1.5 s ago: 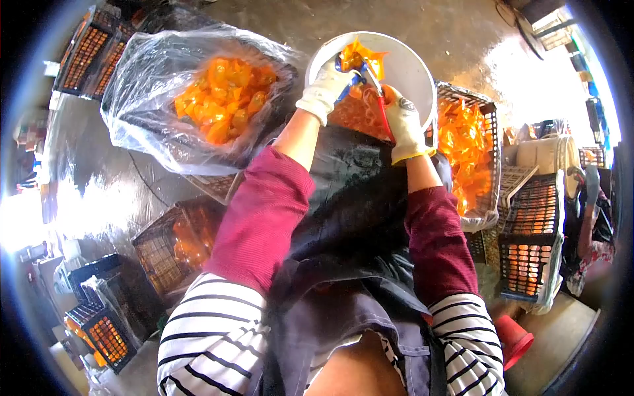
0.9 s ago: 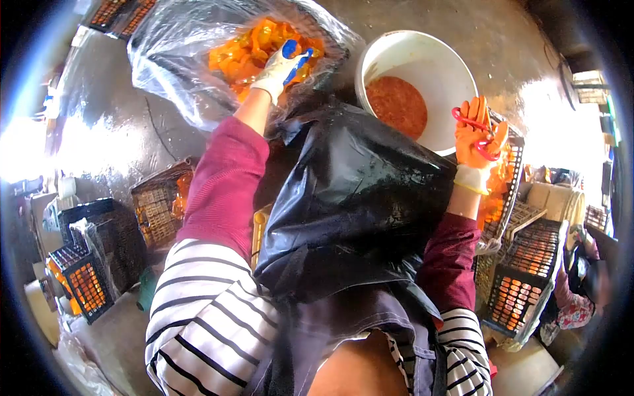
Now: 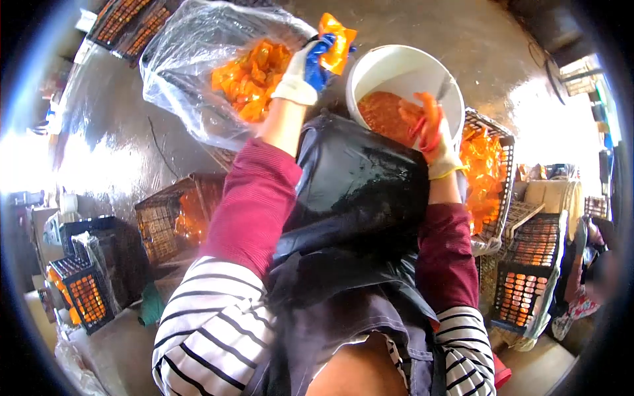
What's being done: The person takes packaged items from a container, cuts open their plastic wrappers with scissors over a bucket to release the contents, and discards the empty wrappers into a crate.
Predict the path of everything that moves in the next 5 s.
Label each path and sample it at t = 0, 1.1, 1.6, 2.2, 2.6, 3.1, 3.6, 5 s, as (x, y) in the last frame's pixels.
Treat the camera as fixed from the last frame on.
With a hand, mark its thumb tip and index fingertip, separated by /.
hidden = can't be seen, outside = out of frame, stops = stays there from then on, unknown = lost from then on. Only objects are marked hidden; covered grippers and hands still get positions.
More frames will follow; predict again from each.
red-handled scissors: (432, 117) (418, 108) (416, 108) (411, 109) (413, 109) (413, 109) (462, 130) (416, 128)
orange plastic packet: (336, 43) (403, 69) (403, 75) (396, 76) (397, 68) (403, 69) (499, 122) hidden
left hand: (327, 41)/(337, 38) (400, 82)/(397, 70) (392, 80)/(395, 76) (382, 72)/(373, 69) (394, 64)/(393, 56) (390, 68)/(387, 62) (346, 59)/(337, 47) (358, 45)/(369, 48)
right hand: (437, 105)/(420, 99) (414, 107)/(415, 102) (405, 106)/(407, 101) (407, 110)/(413, 102) (402, 111)/(404, 108) (404, 108)/(408, 104) (482, 115)/(462, 101) (403, 119)/(402, 114)

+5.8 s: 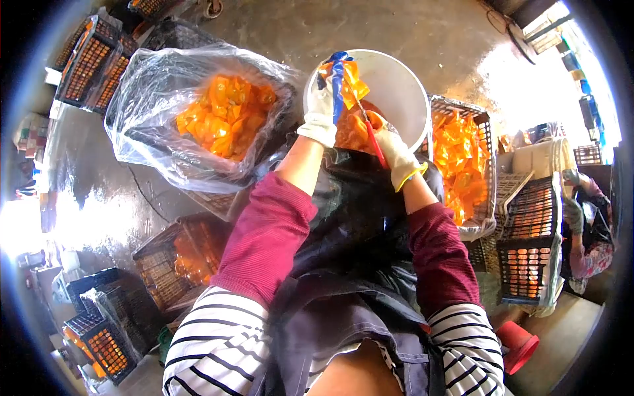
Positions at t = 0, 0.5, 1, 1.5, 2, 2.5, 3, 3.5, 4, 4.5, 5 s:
red-handled scissors: (367, 121) (371, 120) (373, 121) (376, 120) (387, 110) (425, 131) (414, 119) (399, 128) (381, 123) (377, 119) (378, 116)
orange plastic packet: (348, 81) (350, 85) (359, 97) (358, 91) (378, 79) (469, 115) hidden hidden hidden hidden hidden
orange plastic packet: hidden hidden hidden hidden hidden hidden hidden (225, 123) (331, 85) (350, 82) (354, 80)
left hand: (340, 66)/(342, 61) (349, 77)/(346, 70) (355, 100)/(346, 91) (353, 85)/(346, 83) (367, 77)/(359, 64) (244, 92)/(232, 88) (242, 132)/(234, 125) (216, 107)/(220, 109) (309, 57)/(327, 69) (329, 61)/(340, 62) (346, 85)/(347, 78)
right hand: (355, 123)/(355, 121) (360, 120)/(361, 119) (364, 120)/(368, 111) (365, 123)/(365, 120) (383, 107)/(386, 105) (447, 111)/(428, 104) (432, 96)/(405, 86) (412, 101)/(393, 99) (372, 121)/(374, 110) (367, 120)/(366, 111) (366, 116)/(368, 115)

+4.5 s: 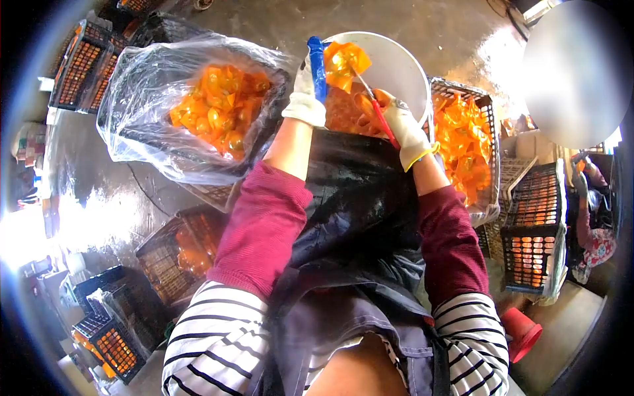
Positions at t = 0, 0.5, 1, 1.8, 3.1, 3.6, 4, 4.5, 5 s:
red-handled scissors: (374, 102) (375, 99) (372, 103) (375, 97) (423, 102) (412, 100) (394, 109) (372, 102) (378, 96)
orange plastic packet: (345, 64) (348, 63) (357, 71) (361, 67) hidden hidden hidden hidden hidden
orange plastic packet: hidden hidden hidden hidden hidden (231, 100) (299, 50) (342, 71) (356, 63)
left hand: (321, 44)/(333, 45) (341, 68)/(341, 61) (334, 72)/(331, 69) (344, 57)/(339, 53) (253, 110)/(236, 103) (226, 96)/(231, 93) (273, 39)/(290, 46) (319, 46)/(332, 47) (340, 69)/(337, 49)
right hand: (364, 103)/(363, 95) (362, 100)/(365, 98) (366, 101)/(368, 93) (362, 101)/(364, 98) (450, 83)/(415, 67) (430, 73)/(404, 65) (379, 94)/(373, 88) (363, 107)/(360, 98) (369, 98)/(371, 95)

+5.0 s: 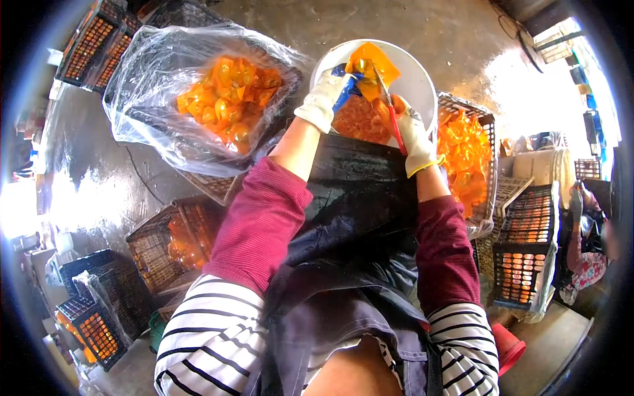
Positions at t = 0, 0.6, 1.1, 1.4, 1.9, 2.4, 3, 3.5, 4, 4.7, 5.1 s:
red-handled scissors: (389, 105) (384, 107) (385, 108) (387, 107) (396, 106) (433, 124) (427, 117) (418, 120) (424, 107) (384, 113) (390, 106)
orange plastic packet: (371, 70) (371, 79) (376, 74) (379, 73) (386, 71) (476, 94) hidden hidden hidden hidden hidden
orange plastic packet: hidden hidden hidden hidden hidden hidden hidden (236, 101) (286, 90) (364, 81) (371, 68)
left hand: (355, 74)/(354, 54) (355, 78)/(347, 67) (365, 69)/(360, 65) (363, 67)/(357, 58) (375, 78)/(368, 60) (237, 74)/(247, 66) (252, 145)/(250, 138) (227, 94)/(235, 84) (321, 71)/(311, 60) (358, 52)/(370, 53) (367, 72)/(364, 65)
right hand: (381, 106)/(382, 103) (381, 107)/(381, 100) (375, 110)/(375, 102) (379, 108)/(380, 98) (399, 99)/(399, 89) (449, 99)/(431, 95) (445, 92)/(421, 82) (435, 94)/(412, 87) (421, 97)/(407, 93) (372, 114)/(370, 106) (380, 107)/(383, 104)

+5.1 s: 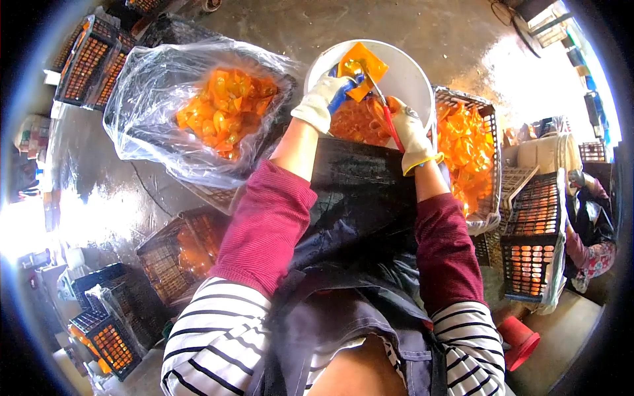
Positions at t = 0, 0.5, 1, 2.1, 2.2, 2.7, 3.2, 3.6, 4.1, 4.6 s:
red-handled scissors: (384, 106) (380, 105) (385, 103) (398, 102) (404, 104) (422, 116) (408, 109) (405, 114) (375, 119) (376, 107)
orange plastic packet: (362, 69) (365, 78) (373, 71) (384, 63) (392, 62) hidden hidden hidden hidden hidden
orange plastic packet: hidden hidden hidden hidden hidden hidden hidden (233, 89) (328, 69) (355, 65)
left hand: (357, 74)/(355, 67) (348, 82)/(349, 84) (348, 65)/(351, 58) (349, 67)/(332, 52) (295, 64)/(288, 58) (226, 113)/(218, 113) (241, 134)/(237, 133) (229, 97)/(226, 83) (321, 60)/(324, 60) (345, 73)/(342, 67)
right hand: (374, 108)/(377, 105) (373, 106)/(374, 100) (371, 108)/(369, 104) (392, 100)/(389, 96) (405, 100)/(400, 93) (448, 93)/(415, 82) (425, 83)/(400, 76) (406, 91)/(388, 90) (362, 119)/(362, 112) (364, 109)/(364, 102)

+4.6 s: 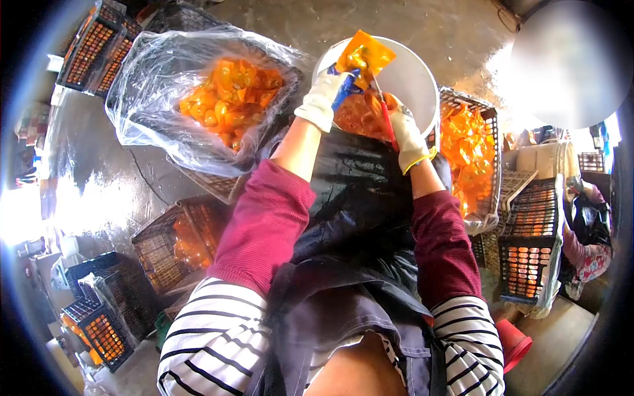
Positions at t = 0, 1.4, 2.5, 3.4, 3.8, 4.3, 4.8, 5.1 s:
red-handled scissors: (382, 102) (379, 106) (440, 116) (407, 107) (409, 110) (405, 109) (394, 102) (400, 96)
orange plastic packet: (364, 59) (364, 72) (474, 113) hidden hidden hidden hidden hidden
orange plastic packet: hidden hidden hidden (254, 110) (239, 89) (307, 56) (369, 67) (376, 59)
left hand: (353, 67)/(350, 60) (358, 63)/(361, 58) (256, 77)/(258, 73) (254, 108)/(252, 108) (234, 77)/(238, 75) (309, 51)/(308, 50) (359, 51)/(358, 46) (370, 61)/(371, 56)
right hand: (370, 102)/(371, 97) (368, 103)/(365, 104) (463, 102)/(445, 92) (421, 81)/(401, 77) (413, 86)/(405, 84) (397, 94)/(385, 92) (382, 100)/(378, 93) (387, 99)/(386, 93)

